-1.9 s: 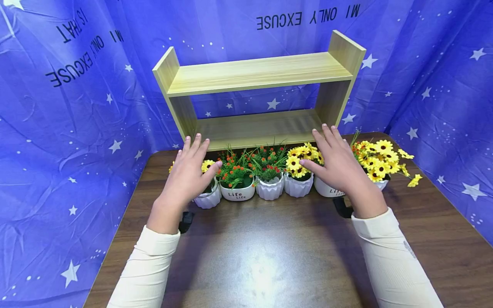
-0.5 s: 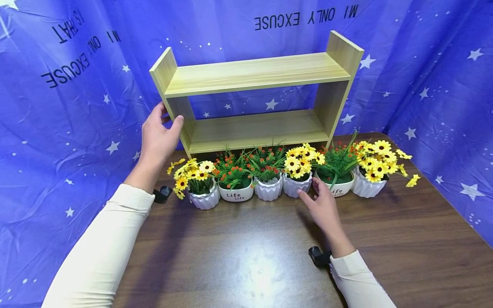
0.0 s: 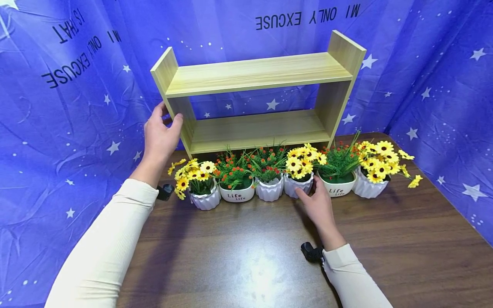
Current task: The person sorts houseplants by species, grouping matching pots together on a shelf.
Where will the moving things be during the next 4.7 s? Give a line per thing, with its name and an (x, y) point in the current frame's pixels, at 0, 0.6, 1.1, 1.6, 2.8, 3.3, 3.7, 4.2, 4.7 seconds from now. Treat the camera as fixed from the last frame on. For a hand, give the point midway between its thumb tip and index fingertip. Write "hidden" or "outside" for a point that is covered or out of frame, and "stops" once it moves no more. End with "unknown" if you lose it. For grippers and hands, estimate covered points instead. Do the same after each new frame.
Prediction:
yellow daisies in white ribbed pot: (300, 173) (300, 172) (300, 172) (301, 172) (307, 165) (320, 142) (343, 93) (344, 50) (330, 34)
right hand: (307, 182) (305, 180) (302, 179) (303, 180) (314, 173) (326, 149) (348, 107) (348, 59) (336, 43)

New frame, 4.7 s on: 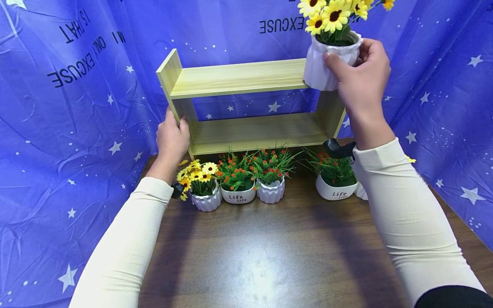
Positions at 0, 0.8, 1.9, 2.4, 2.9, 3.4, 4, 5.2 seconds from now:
yellow daisies in white ribbed pot: (334, 38) (320, 37) (324, 41) stops
yellow daisies in white ribbed pot: (362, 190) (362, 190) (362, 190) (362, 190) (362, 190) (362, 190) (380, 169) (401, 153)
right hand: (340, 47) (326, 41) (360, 110) (376, 159) (388, 186) (388, 191) (379, 180) (399, 163)

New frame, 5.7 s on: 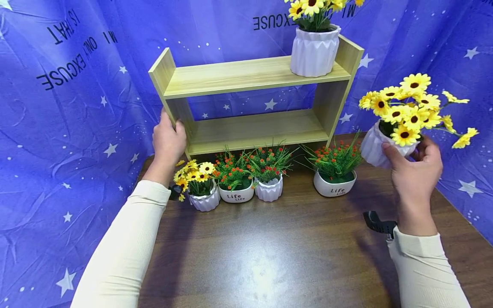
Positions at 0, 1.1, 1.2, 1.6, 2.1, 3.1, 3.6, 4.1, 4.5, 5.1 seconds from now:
yellow daisies in white ribbed pot: (397, 127) (329, 60) (321, 57) (286, 47) (265, 41) (253, 37) stops
right hand: (400, 138) (336, 70) (325, 66) (290, 57) (268, 50) (264, 48) (247, 135) (216, 199) (212, 202) (210, 192)

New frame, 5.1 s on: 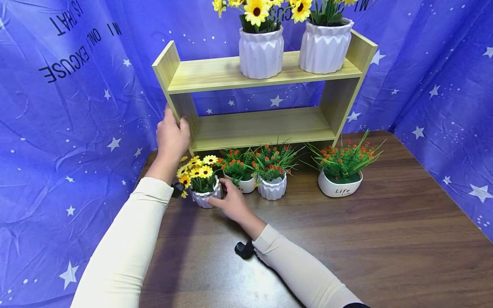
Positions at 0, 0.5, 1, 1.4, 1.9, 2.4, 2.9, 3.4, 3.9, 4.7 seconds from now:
yellow and cream daisies in white ribbed pot: (203, 181) (203, 181) (204, 181) (206, 183) (213, 177) (223, 163) (228, 122) (227, 57) (209, 45) (200, 37)
right hand: (213, 189) (209, 187) (209, 188) (212, 189) (220, 183) (229, 171) (234, 132) (233, 71) (213, 55) (204, 44)

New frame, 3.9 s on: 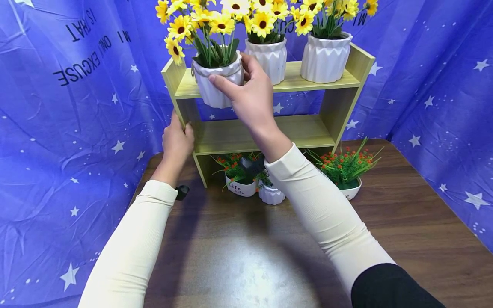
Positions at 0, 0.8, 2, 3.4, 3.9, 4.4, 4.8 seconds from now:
yellow and cream daisies in white ribbed pot: (216, 54) (207, 46) stops
right hand: (221, 63) (211, 52) (296, 165) (351, 184) (349, 184) (354, 184) (356, 180)

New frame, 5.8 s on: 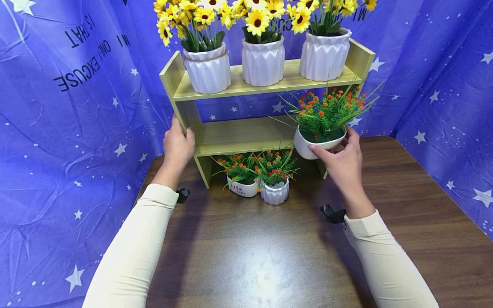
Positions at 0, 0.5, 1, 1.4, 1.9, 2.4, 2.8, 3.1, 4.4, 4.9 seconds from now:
red-flowered grass in oval Life pot: (321, 127) (313, 121) (310, 114) stops
right hand: (329, 134) (319, 125) (317, 116) (316, 113) (322, 137) (301, 177) (285, 185) (280, 185) stops

